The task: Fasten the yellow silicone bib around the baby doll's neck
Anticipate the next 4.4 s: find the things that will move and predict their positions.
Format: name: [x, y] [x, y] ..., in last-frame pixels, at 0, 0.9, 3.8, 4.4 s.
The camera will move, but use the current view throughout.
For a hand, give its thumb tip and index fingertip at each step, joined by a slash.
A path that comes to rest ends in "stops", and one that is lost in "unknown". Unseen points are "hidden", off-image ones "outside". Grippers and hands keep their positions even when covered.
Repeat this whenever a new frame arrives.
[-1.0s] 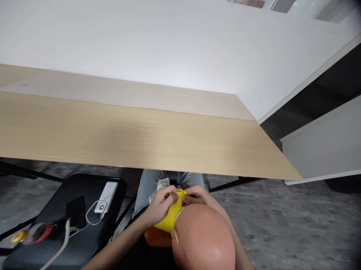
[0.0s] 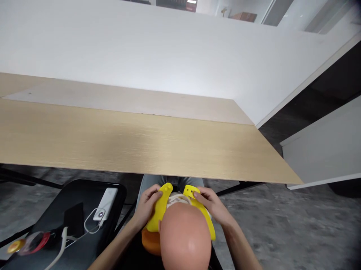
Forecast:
baby doll: [183, 229] [178, 216] [185, 138] [185, 138]
yellow silicone bib with orange pocket: [157, 221] [203, 227] [183, 138] [186, 139]
left hand: [163, 192]/[161, 198] [165, 206]/[169, 194] unknown
right hand: [194, 193]/[193, 201] [202, 222]/[199, 204] [205, 112]/[203, 116] [196, 117]/[192, 116]

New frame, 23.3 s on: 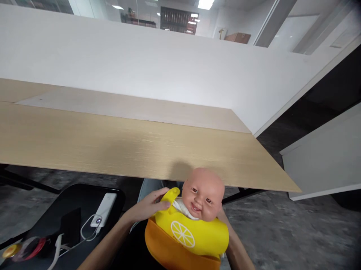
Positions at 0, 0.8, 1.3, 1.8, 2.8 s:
baby doll: [193, 221] [182, 216] [183, 185] [181, 157] [183, 144]
yellow silicone bib with orange pocket: [184, 238] [180, 233] [183, 180] [182, 140] [183, 138]
left hand: [172, 204]/[175, 199] [165, 213]/[168, 203] [170, 154]/[170, 150] [175, 125]/[174, 128] [176, 122]/[173, 128]
right hand: [202, 194]/[201, 191] [211, 218]/[202, 206] [214, 153]/[209, 158] [197, 124]/[198, 126] [199, 123]/[196, 131]

